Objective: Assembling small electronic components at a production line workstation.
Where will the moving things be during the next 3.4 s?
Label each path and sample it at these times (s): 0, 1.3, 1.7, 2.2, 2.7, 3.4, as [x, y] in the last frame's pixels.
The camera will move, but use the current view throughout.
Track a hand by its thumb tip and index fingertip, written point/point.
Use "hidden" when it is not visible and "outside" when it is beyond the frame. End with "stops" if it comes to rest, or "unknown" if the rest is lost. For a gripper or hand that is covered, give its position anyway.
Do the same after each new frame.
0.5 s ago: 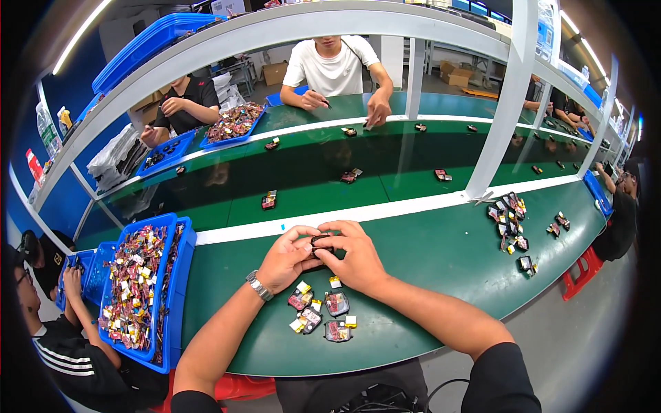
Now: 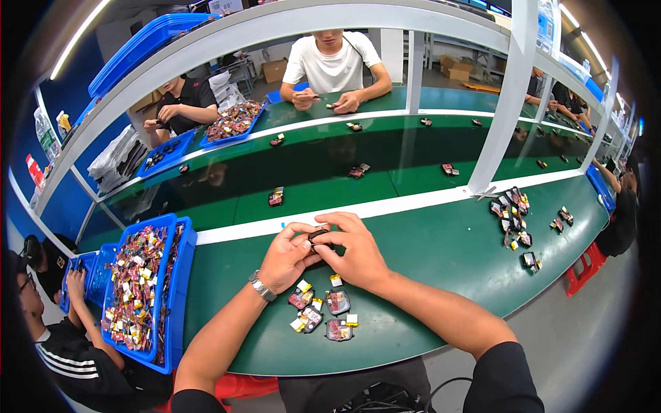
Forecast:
small black casing with red circuit board and battery: [319, 239] [328, 232] [331, 233] [332, 236] [324, 244] [377, 178]
right hand: [322, 248]/[317, 241] [324, 243]/[319, 235] [325, 242]/[322, 234] [326, 239]/[327, 236] [323, 240]/[321, 233] [395, 165]/[418, 158]

